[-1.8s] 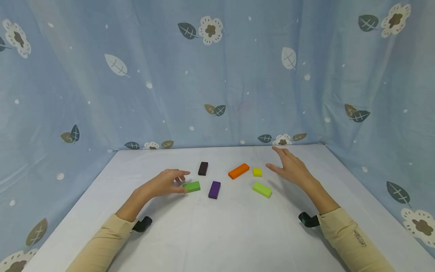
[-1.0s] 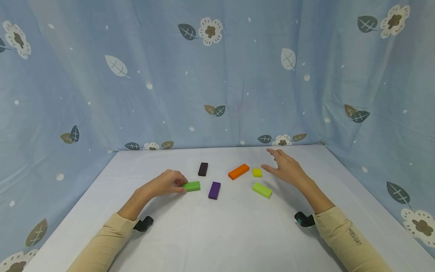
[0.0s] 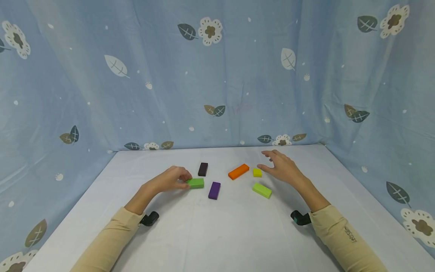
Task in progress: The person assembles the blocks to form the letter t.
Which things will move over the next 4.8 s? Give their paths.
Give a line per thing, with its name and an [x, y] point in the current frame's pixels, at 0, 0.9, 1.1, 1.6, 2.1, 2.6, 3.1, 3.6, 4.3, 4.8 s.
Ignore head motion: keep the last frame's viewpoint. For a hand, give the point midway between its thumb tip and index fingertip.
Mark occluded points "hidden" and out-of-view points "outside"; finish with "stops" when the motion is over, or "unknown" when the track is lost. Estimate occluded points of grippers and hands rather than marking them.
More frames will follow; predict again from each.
green rectangular block: [196, 183] [199, 179] [200, 179] [200, 179] [202, 179] [203, 178] [205, 176] stops
left hand: [187, 185] [192, 181] [192, 181] [192, 180] [194, 180] [196, 180] [197, 178] stops
right hand: [260, 161] [251, 162] [247, 161] [237, 160] [232, 159] [228, 160] [227, 160] [225, 161] [222, 161] [220, 162]

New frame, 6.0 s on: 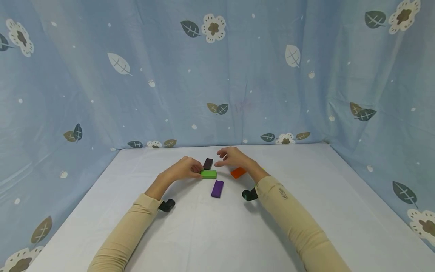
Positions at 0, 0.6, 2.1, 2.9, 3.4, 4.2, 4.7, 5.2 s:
dark brown rectangular block: [208, 164] [208, 164] [208, 163] [210, 163] [214, 162] [220, 164] stops

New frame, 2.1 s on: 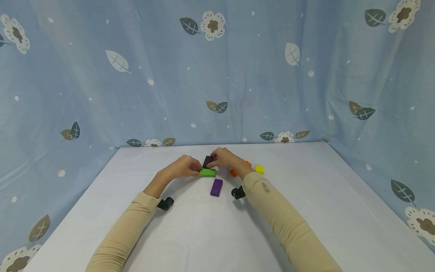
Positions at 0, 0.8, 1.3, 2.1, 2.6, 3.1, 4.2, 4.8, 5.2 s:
dark brown rectangular block: [207, 162] [209, 162] [213, 161] [219, 162] stops
right hand: [207, 162] [209, 163] [213, 162] [220, 163] stops

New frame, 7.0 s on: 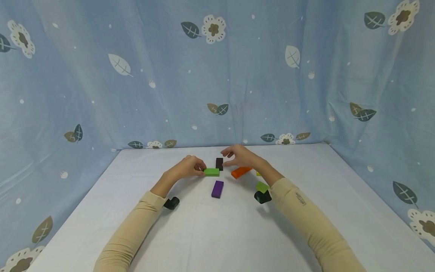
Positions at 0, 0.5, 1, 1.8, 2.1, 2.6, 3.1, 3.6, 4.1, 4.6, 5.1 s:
right hand: [220, 161] [222, 165] [223, 171] [223, 179] [221, 181] [218, 184] [216, 187] stops

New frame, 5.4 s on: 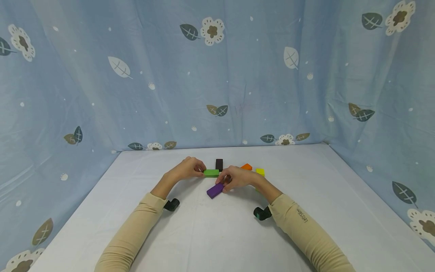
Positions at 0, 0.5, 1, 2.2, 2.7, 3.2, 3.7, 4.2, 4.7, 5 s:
purple rectangular block: [215, 190] [217, 187] [219, 182] [226, 175] stops
right hand: [219, 190] [220, 187] [223, 183] [230, 177] stops

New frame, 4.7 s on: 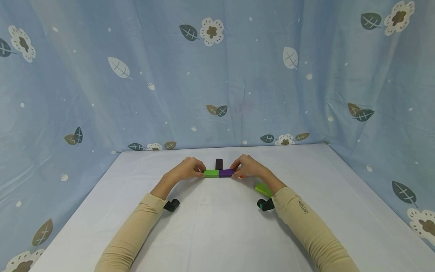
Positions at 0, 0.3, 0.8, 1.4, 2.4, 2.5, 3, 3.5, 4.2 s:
long orange block: [241, 177] [241, 177] [241, 177] [241, 177] [241, 177] [241, 177] [241, 177] [246, 171] [246, 170]
right hand: [230, 175] [230, 175] [230, 175] [229, 175] [242, 166] [243, 166] [247, 163] [248, 167] [246, 171]

